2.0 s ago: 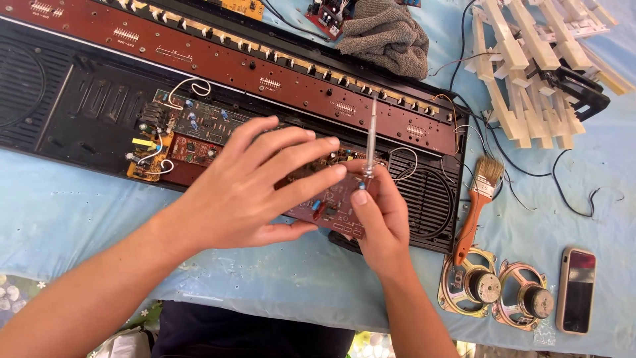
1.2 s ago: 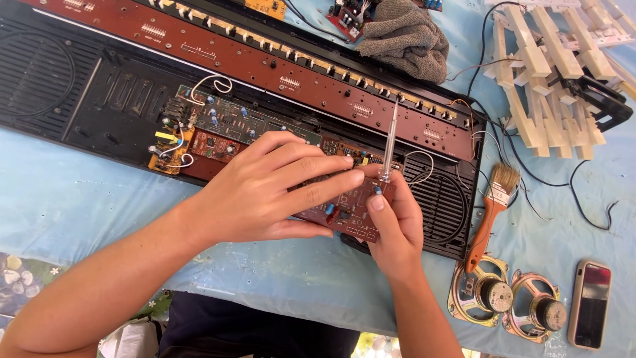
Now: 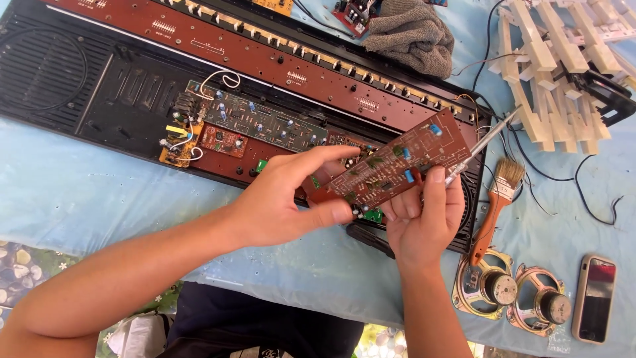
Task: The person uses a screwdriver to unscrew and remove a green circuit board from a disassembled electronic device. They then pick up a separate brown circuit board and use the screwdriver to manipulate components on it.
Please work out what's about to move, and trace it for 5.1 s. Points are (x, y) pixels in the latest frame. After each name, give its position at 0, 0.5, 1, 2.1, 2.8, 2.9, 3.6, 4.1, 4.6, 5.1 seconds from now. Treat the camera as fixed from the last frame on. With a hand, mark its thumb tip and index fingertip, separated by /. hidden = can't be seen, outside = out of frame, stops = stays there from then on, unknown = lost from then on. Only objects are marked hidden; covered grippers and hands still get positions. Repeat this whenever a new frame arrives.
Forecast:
brown circuit board with blue capacitors: (393, 167) (342, 131) (268, 109) (263, 124) (267, 143) (272, 142) (270, 144) (273, 147) stops
clear-handled screwdriver: (464, 161) (436, 159) (373, 175) (348, 184) (348, 189) (349, 188) (352, 187) (346, 196) (349, 196) (335, 208)
left hand: (349, 215)/(356, 154) (312, 147)/(329, 156) (298, 135)/(311, 110) (290, 144)/(320, 131) (306, 162)/(328, 143) (309, 164)/(332, 144) (301, 162)/(330, 147) (299, 169)/(330, 148) (302, 166)/(332, 148) (300, 163)/(328, 144)
right hand: (436, 173)/(423, 171) (441, 178)/(416, 156) (331, 187)/(356, 165) (326, 180)/(340, 172) (332, 175)/(338, 182) (333, 176)/(341, 185) (336, 177)/(341, 186) (335, 184)/(338, 192) (337, 183)/(341, 191) (329, 190)/(331, 195)

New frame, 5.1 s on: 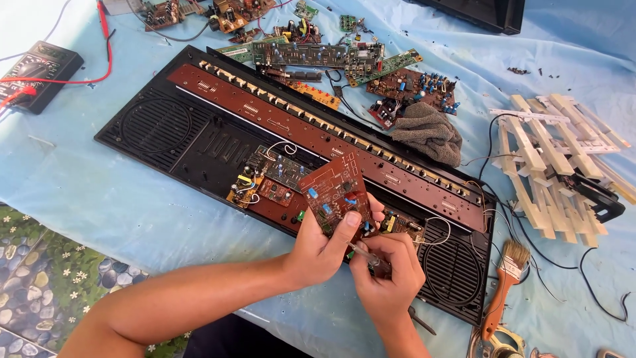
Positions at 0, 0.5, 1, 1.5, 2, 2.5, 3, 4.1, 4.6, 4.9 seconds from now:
clear-handled screwdriver: (369, 258) (373, 257) (373, 261) (376, 259) (377, 257) (350, 272) (373, 267) (374, 275) (364, 286) (373, 277)
right hand: (364, 242)/(367, 246) (371, 238)/(372, 240) (364, 238)/(373, 237) (366, 237)/(371, 242) (373, 240)/(374, 244) (348, 252)/(354, 257) (359, 245)/(375, 242) (375, 242)/(379, 243) (361, 247)/(367, 251) (363, 244)/(374, 243)

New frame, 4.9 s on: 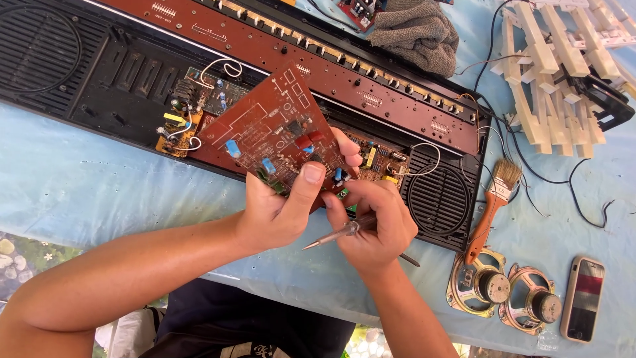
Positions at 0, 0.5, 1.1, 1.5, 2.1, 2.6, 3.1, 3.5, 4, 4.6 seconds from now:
brown circuit board with blue capacitors: (276, 137) (274, 135) (280, 142) (280, 144) (274, 151) (274, 160) (276, 154) (275, 153) (278, 148) (284, 138)
clear-handled screwdriver: (347, 230) (354, 230) (348, 233) (336, 230) (343, 237) (329, 247) (331, 239) (326, 241) (363, 240) (348, 241)
left hand: (320, 165)/(344, 151) (319, 165)/(346, 152) (321, 168)/(348, 156) (311, 163)/(345, 151) (307, 169)/(341, 156) (306, 181)/(342, 171) (307, 176)/(341, 165) (305, 174)/(340, 165) (305, 168)/(337, 153) (309, 152)/(341, 149)
right hand: (333, 192)/(348, 189) (348, 187)/(356, 186) (346, 190)/(351, 192) (330, 193)/(340, 193) (335, 196)/(343, 191) (335, 205)/(344, 199) (335, 199)/(345, 194) (330, 201)/(339, 195) (360, 200)/(366, 188) (341, 199)/(348, 195)

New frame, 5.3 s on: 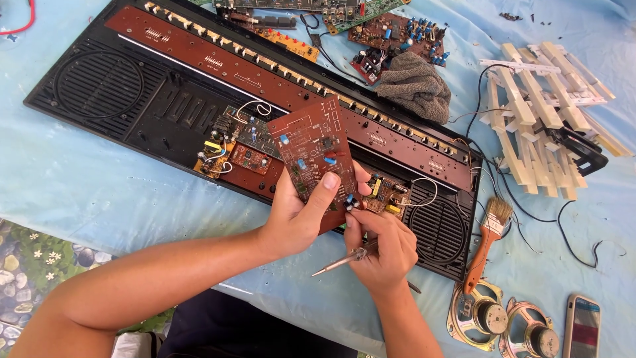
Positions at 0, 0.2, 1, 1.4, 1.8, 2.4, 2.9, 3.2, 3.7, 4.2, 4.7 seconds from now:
brown circuit board with blue capacitors: (314, 161) (315, 161) (316, 163) (316, 162) (315, 162) (312, 160) (306, 153) (304, 154) (302, 156) (299, 147) (298, 146)
clear-handled screwdriver: (353, 256) (354, 256) (356, 255) (353, 260) (364, 277) (378, 274) (376, 279) (442, 252) (553, 111) (392, 230) (358, 233)
left hand: (335, 174)/(360, 176) (337, 176)/(361, 175) (338, 176)/(363, 179) (337, 175)/(362, 178) (337, 175)/(360, 176) (334, 172)/(358, 173) (325, 164)/(352, 165) (323, 165)/(352, 165) (321, 163)/(349, 162) (323, 155)/(334, 147) (326, 157)/(336, 148)
right hand: (351, 216)/(355, 215) (351, 217)/(355, 216) (352, 217)/(359, 217) (350, 221)/(356, 218) (360, 239)/(362, 232) (377, 233)/(379, 232) (365, 238)/(361, 238) (413, 213)/(404, 219) (515, 88)/(516, 79) (375, 191)/(369, 185) (339, 196)/(347, 199)

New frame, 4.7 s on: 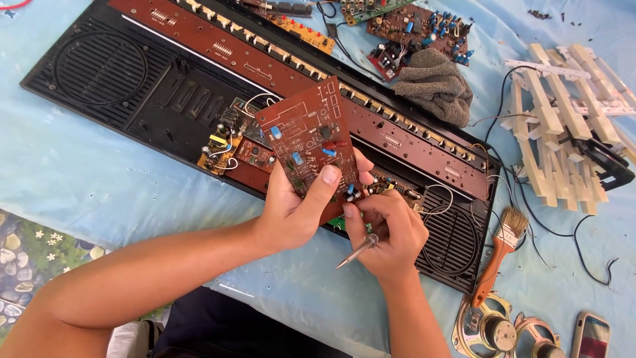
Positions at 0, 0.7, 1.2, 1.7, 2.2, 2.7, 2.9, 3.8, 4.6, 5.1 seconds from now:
brown circuit board with blue capacitors: (309, 149) (288, 123) (268, 115) (257, 111) (253, 107) stops
clear-handled screwdriver: (368, 244) (357, 217) (364, 196) (359, 190) (354, 189) stops
left hand: (339, 163)/(351, 154) (309, 138)/(339, 140) (291, 130)/(326, 127) (283, 129)/(316, 119) (279, 124)/(305, 115) (279, 123)/(305, 115) (277, 123)/(306, 116) (281, 125)/(310, 117) stops
right hand: (349, 202)/(358, 206) (384, 209)/(386, 193) (370, 199)/(373, 190) (359, 189)/(369, 191) (357, 188)/(363, 186) (358, 186)/(361, 189) (358, 186)/(361, 189) (359, 187)/(361, 189) (357, 187)/(361, 188) (353, 187)/(358, 187)

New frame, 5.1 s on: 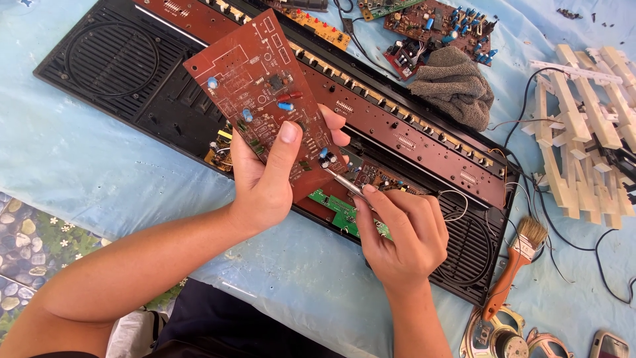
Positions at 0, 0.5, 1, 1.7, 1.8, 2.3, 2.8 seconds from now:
brown circuit board with blue capacitors: (264, 102) (265, 103) (305, 129) (340, 149) (339, 148) (343, 168) (339, 172)
clear-handled screwdriver: (361, 193) (370, 188) (421, 190) (416, 203) (412, 203) (379, 202) (387, 209)
left hand: (293, 125)/(322, 116) (294, 126)/(325, 117) (310, 151)/(355, 150) (328, 166)/(372, 172) (326, 165)/(371, 170) (340, 194)/(365, 183) (349, 196)/(380, 184)
right hand: (364, 191)/(369, 191) (371, 189)/(380, 187) (419, 200)/(429, 189) (415, 214)/(424, 203) (412, 213)/(421, 203) (346, 206)/(361, 202) (384, 215)/(359, 200)

